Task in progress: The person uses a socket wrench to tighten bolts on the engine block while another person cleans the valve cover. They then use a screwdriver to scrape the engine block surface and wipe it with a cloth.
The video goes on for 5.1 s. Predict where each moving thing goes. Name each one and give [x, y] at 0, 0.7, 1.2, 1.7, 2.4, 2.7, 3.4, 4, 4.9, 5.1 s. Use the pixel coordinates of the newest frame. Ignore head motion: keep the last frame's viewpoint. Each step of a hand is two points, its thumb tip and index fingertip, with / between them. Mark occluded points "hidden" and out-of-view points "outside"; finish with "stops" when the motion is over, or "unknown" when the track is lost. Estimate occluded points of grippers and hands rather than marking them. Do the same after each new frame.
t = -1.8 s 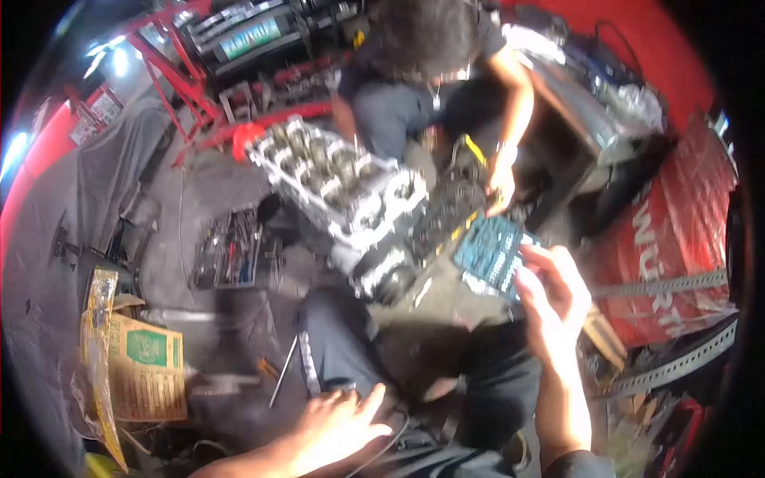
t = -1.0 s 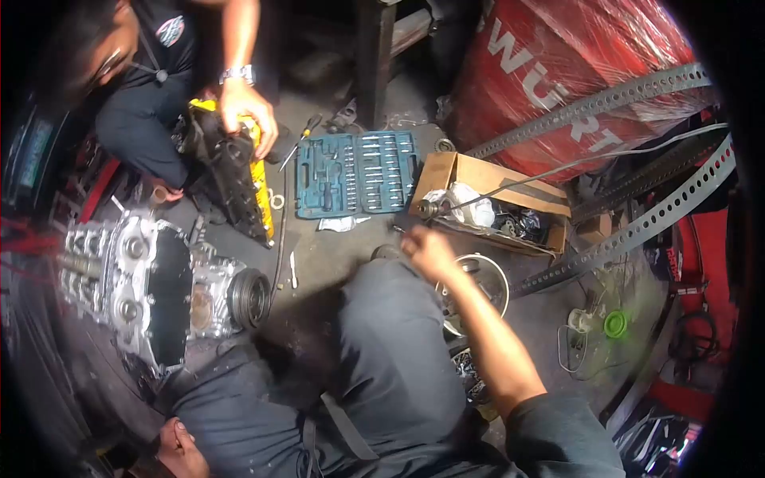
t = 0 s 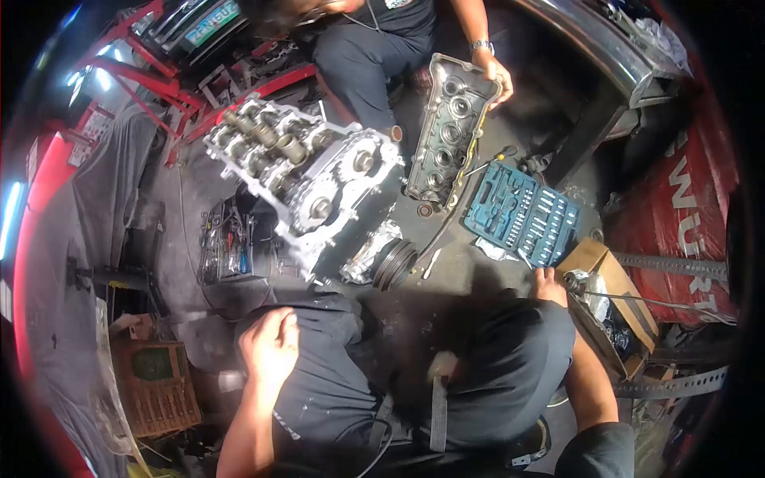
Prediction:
socket wrench with long extension: [528, 264] [385, 280] [389, 279] [382, 283] [377, 282] [377, 283] [377, 280] [376, 310] [355, 315] [366, 317]
left hand: [291, 318]/[288, 312] [421, 343]/[423, 341] [429, 329]/[437, 332] [415, 346]/[424, 336] [414, 344]/[414, 348] [411, 347]/[413, 366] [398, 367]/[388, 369] [416, 367]/[418, 366] [416, 368]/[420, 345] [455, 309]/[449, 301]
right hand: [540, 285]/[540, 273] [392, 307]/[391, 287] [395, 303]/[392, 280] [387, 299]/[390, 282] [385, 298]/[385, 285] [383, 295]/[384, 284] [383, 294]/[382, 280] [379, 329]/[379, 308] [362, 314]/[352, 314] [370, 326]/[352, 320]

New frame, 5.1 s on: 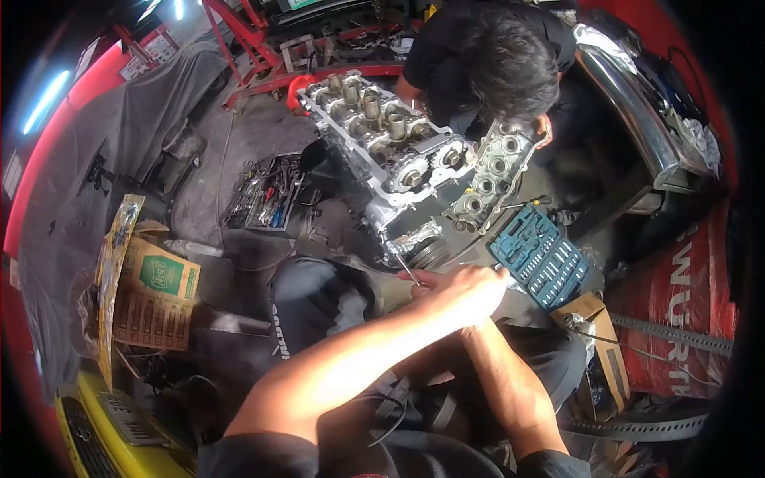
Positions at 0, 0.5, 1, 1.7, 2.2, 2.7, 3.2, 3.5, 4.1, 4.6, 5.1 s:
socket wrench with long extension: [415, 280] [411, 276] [409, 269] [415, 274] [411, 267] [409, 266] [404, 262] [404, 266] [414, 269] stops
left hand: [490, 291]/[486, 285] [415, 353]/[412, 348] [429, 340]/[428, 334] [421, 348]/[417, 348] [455, 338]/[455, 323] [437, 346]/[434, 340] [433, 361]/[423, 325] [443, 349]/[437, 331] [420, 345]/[420, 340] [447, 329]/[447, 313] [440, 333]/[443, 324]
right hand: [417, 287]/[399, 281] [414, 285]/[416, 275] [412, 286]/[415, 267] [417, 281]/[416, 273] [416, 285]/[416, 264] [418, 289]/[414, 260] [408, 270]/[404, 263] [410, 271]/[404, 269] [412, 278]/[415, 262] [415, 283]/[411, 260] [413, 282]/[418, 266]

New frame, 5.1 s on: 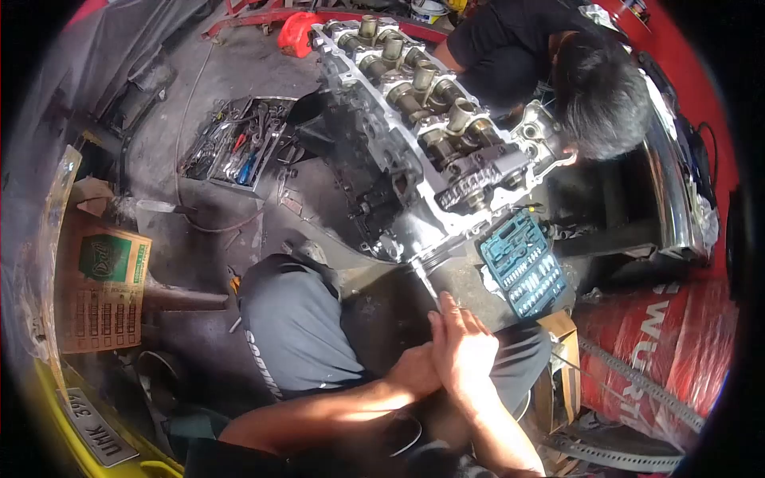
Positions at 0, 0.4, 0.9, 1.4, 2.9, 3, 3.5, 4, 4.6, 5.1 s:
socket wrench with long extension: [433, 294] [441, 296] [438, 298] [435, 299] [453, 325] [434, 311] [422, 302] [415, 311] [420, 312] [447, 302]
left hand: [450, 365]/[450, 351] [439, 366]/[435, 357] [431, 371]/[433, 364] [427, 378]/[419, 372] [427, 377]/[431, 362] [411, 374]/[418, 356] [415, 374]/[410, 370] [430, 367]/[426, 362] [438, 363]/[427, 357] [442, 372]/[445, 360]
right hand: [438, 315]/[446, 297] [438, 319]/[451, 331] [434, 316]/[450, 329] [431, 317]/[446, 334] [479, 394]/[510, 365] [460, 356]/[480, 332] [435, 332]/[447, 339] [476, 353]/[497, 321] [496, 352]/[510, 329] [442, 324]/[454, 334]

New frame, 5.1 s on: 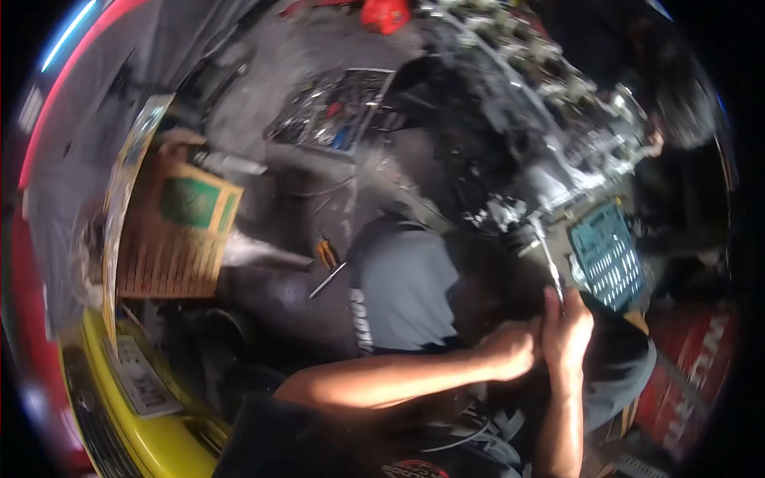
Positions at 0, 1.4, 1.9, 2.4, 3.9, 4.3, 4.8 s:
left hand: [538, 347]/[541, 336] [530, 354]/[527, 354] [527, 358]/[519, 360] [534, 353]/[526, 350] [558, 322]/[550, 319] [559, 329]/[550, 325] [545, 338]/[554, 323]
right hand: [550, 291]/[559, 304] [550, 280]/[555, 301] [549, 281]/[553, 299] [548, 288]/[548, 304] [545, 283]/[555, 275] [546, 285]/[556, 276] [558, 285]/[567, 273]

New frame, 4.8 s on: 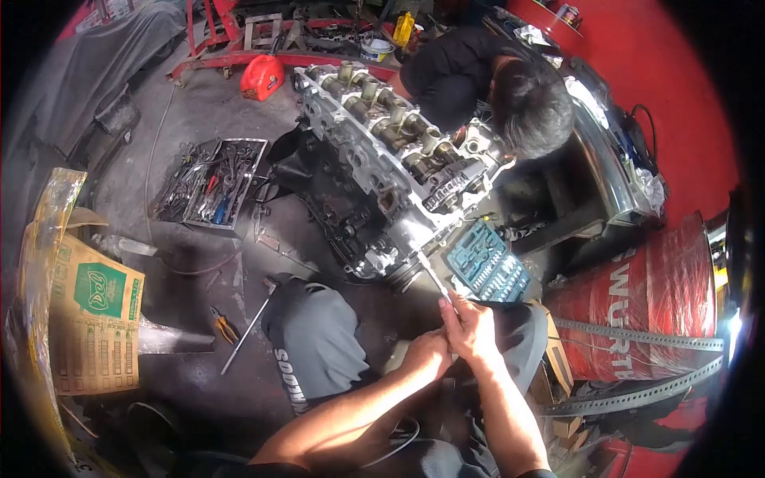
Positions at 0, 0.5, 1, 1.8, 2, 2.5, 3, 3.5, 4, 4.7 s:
socket wrench with long extension: [439, 284] [431, 286] [432, 279] [385, 289] hidden hidden hidden hidden [430, 303] [444, 301]
black-handled socket driver: hidden hidden hidden hidden hidden hidden [475, 264] [478, 260] [508, 264] [511, 320]
left hand: [449, 346]/[453, 334] [465, 346]/[462, 329] [447, 339]/[443, 334] [428, 346]/[425, 350] [448, 319]/[442, 325] [447, 320]/[439, 324] [455, 318]/[446, 320] [456, 319]/[448, 320] [457, 346]/[448, 342] [463, 337]/[461, 331]
right hand: [444, 304]/[449, 292] [443, 309]/[447, 305] [448, 314]/[452, 313] [509, 283]/[514, 283] [509, 277]/[509, 273] [507, 269]/[506, 269] [472, 265]/[476, 266] [471, 261]/[475, 261] [495, 264]/[497, 267] [493, 344]/[490, 322]

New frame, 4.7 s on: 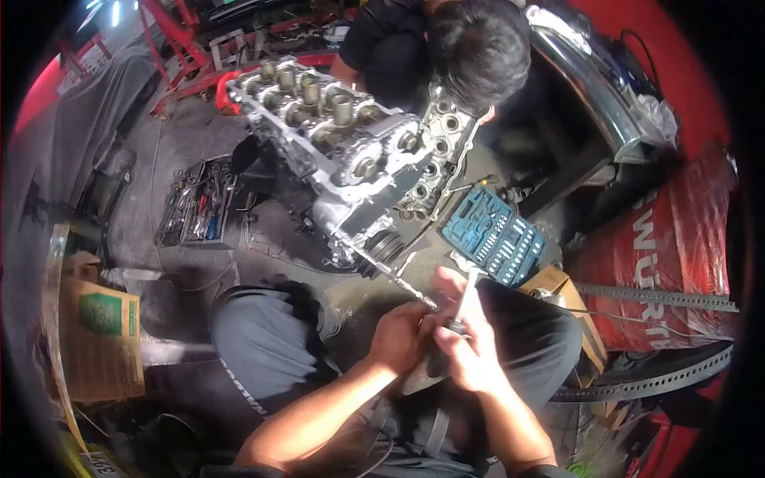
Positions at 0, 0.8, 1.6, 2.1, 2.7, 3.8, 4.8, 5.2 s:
socket wrench with long extension: [404, 284] [382, 273] [393, 279] [377, 266] [379, 261] [377, 261] [409, 238] [406, 235]
black-handled socket driver: [463, 304] [406, 328] [420, 342] [396, 326] [395, 320] [398, 338] [420, 303] [437, 281]
left hand: [431, 325]/[430, 317] [404, 349]/[402, 325] [407, 372]/[403, 355] [389, 338]/[388, 337] [381, 327]/[387, 325] [381, 349]/[377, 345] [420, 304]/[403, 309] [442, 283]/[430, 285]
right hand: [436, 338]/[434, 308] [417, 315]/[413, 309] [459, 275]/[427, 304] [406, 284]/[410, 294] [403, 284]/[402, 278] [398, 285]/[396, 285] [425, 268]/[427, 263] [421, 265]/[427, 256]

